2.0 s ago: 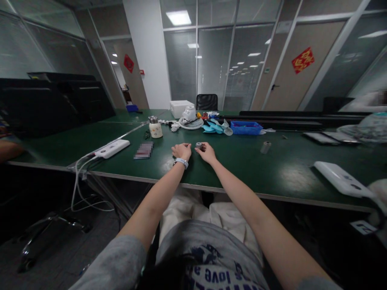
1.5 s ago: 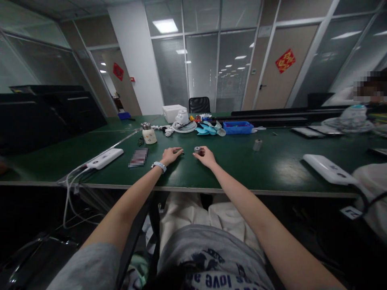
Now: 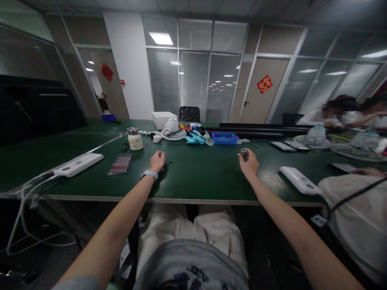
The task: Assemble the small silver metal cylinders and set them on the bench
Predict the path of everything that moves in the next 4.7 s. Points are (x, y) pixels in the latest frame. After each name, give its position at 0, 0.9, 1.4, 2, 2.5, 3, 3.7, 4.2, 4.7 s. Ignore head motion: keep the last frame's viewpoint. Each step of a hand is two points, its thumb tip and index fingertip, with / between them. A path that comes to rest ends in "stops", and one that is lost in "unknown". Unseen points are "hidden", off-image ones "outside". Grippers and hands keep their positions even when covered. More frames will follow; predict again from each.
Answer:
small silver metal cylinder: (245, 154) (253, 160) stops
small silver metal cylinder: (242, 156) (242, 156) (242, 156) (242, 156) (240, 155) (238, 154) (186, 158) (191, 158) (192, 156)
tiny black insert: (171, 161) (171, 161) (206, 149) hidden hidden hidden hidden hidden hidden
left hand: (163, 153)/(165, 154) (163, 153)/(165, 154) (164, 154)/(165, 155) (164, 154)/(165, 155) (165, 154)/(166, 155) (167, 154)/(167, 155) (183, 152)/(183, 153) (177, 159)/(175, 160) (169, 153)/(171, 158)
right hand: (240, 155)/(245, 149) (169, 161)/(174, 159) (207, 150)/(205, 150) (255, 154)/(253, 152) (236, 151)/(239, 141) (234, 156)/(241, 150) (181, 163)/(183, 155) (186, 162)/(189, 156) unknown

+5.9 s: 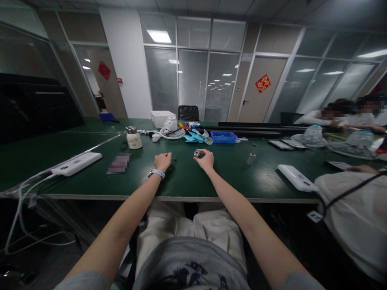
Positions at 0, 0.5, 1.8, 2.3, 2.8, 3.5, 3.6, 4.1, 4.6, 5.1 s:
small silver metal cylinder: (193, 154) (194, 154) (223, 150) (240, 151) (237, 150) (232, 147) (243, 140) (249, 155) (245, 153) (244, 154)
left hand: (169, 153)/(171, 159) (170, 155)/(171, 160) (170, 155)/(172, 160) (171, 155)/(172, 160) (171, 155)/(173, 160) (181, 157)/(174, 157) (181, 158)/(174, 157) (180, 155)/(174, 157) (180, 156)/(175, 158) (180, 161)/(175, 158)

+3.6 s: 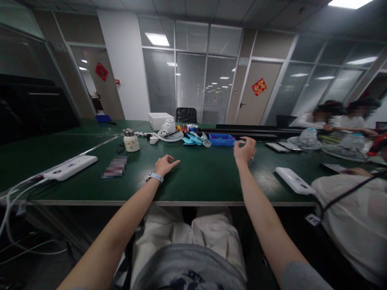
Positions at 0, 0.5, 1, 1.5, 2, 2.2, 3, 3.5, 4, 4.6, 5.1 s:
small silver metal cylinder: (249, 161) (249, 161) (249, 161) (249, 161) (249, 161) (249, 161) hidden hidden (249, 161) (207, 155) (182, 162)
small silver metal cylinder: (242, 143) (247, 158) (243, 156) (242, 158) stops
left hand: (179, 160)/(173, 160) (178, 158)/(173, 160) (179, 159)/(173, 161) (178, 164)/(173, 160) (163, 155)/(164, 156) (164, 155)/(165, 156) (167, 157)/(167, 158) (167, 157)/(168, 158) (167, 158)/(168, 158) (174, 154)/(172, 156) (180, 157)/(180, 155)
right hand: (239, 144)/(243, 140) (243, 157)/(252, 158) (240, 158)/(246, 151) (234, 155)/(239, 147) (172, 162)/(176, 160) (175, 159)/(176, 161) (244, 152)/(242, 151) (247, 153)/(252, 148) (245, 162)/(250, 161) (202, 156)/(207, 153) (177, 165)/(181, 159)

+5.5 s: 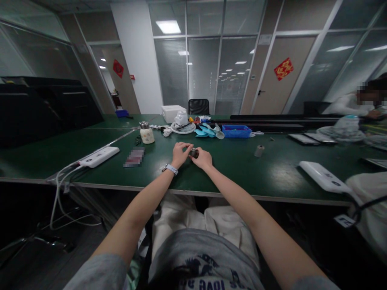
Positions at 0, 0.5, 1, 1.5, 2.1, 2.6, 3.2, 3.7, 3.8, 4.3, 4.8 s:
small silver metal cylinder: (195, 153) (199, 152) (207, 148) (215, 147) (234, 142) (269, 151) (269, 155) stops
tiny black insert: (191, 151) (185, 153) (185, 154) (185, 154) (185, 154) (185, 154) (185, 154) (184, 153) (187, 153) hidden hidden
left hand: (191, 146)/(191, 146) (186, 152)/(184, 153) (178, 148)/(179, 148) (179, 148)/(179, 149) (179, 148)/(179, 149) (179, 148)/(179, 150) (177, 149)/(177, 149) (177, 149)/(177, 149) (176, 149)/(177, 149) (177, 152)/(181, 153) (177, 152)/(181, 153)
right hand: (190, 156)/(195, 152) (195, 155)/(199, 150) (207, 144)/(203, 147) (217, 140)/(209, 145) (229, 139)/(233, 137) (269, 150)/(275, 148) (241, 143)/(247, 132) (183, 153)/(184, 154) (188, 152)/(189, 153) (272, 145)/(271, 147) (274, 148)/(273, 149)

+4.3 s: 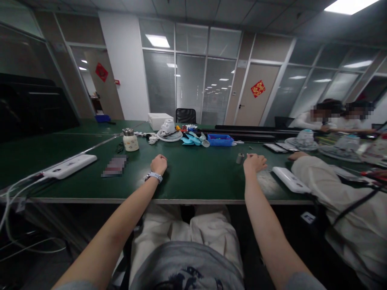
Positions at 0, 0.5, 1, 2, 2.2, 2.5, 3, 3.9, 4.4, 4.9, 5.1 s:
small silver metal cylinder: (240, 159) (240, 159) (238, 158) (235, 155) (232, 149) (292, 104) (224, 128) (192, 158) (193, 159) (200, 157) (220, 152)
left hand: (163, 161)/(167, 161) (163, 161)/(167, 161) (163, 161)/(167, 162) (164, 161)/(167, 162) (164, 160)/(167, 161) (165, 161)/(167, 162) (165, 161)/(168, 162) (191, 155)/(190, 154) (180, 157)/(178, 157) unknown
right hand: (250, 154)/(250, 156) (251, 156)/(251, 157) (232, 153)/(234, 145) (234, 154)/(235, 151) (236, 142)/(236, 140) (303, 103)/(298, 96) (229, 121)/(224, 120) (188, 160)/(192, 147) (189, 162)/(195, 150) (196, 158)/(201, 149) (216, 153)/(222, 147)

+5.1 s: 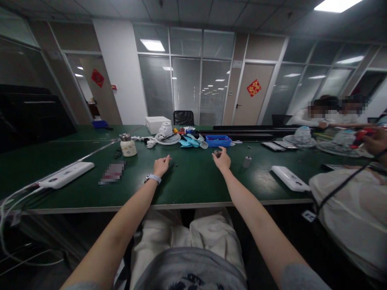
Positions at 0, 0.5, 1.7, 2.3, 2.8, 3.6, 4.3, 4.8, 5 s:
small silver metal cylinder: (247, 163) (247, 163) hidden hidden hidden hidden (225, 149) (182, 161) (183, 162)
small silver metal cylinder: (218, 153) (233, 156) stops
left hand: (169, 156)/(171, 160) (170, 156)/(172, 161) (162, 162)/(165, 159) (163, 162)/(167, 160) (163, 162)/(167, 161) (163, 162)/(168, 161) (167, 162)/(171, 162) (179, 158)/(179, 157) (181, 157)/(181, 157)
right hand: (214, 154)/(220, 148) (231, 157)/(235, 152) (237, 148)/(237, 151) (235, 150)/(235, 152) (236, 151)/(237, 153) (243, 154)/(251, 150) (221, 150)/(225, 145) (178, 164)/(179, 157) (178, 167)/(182, 155)

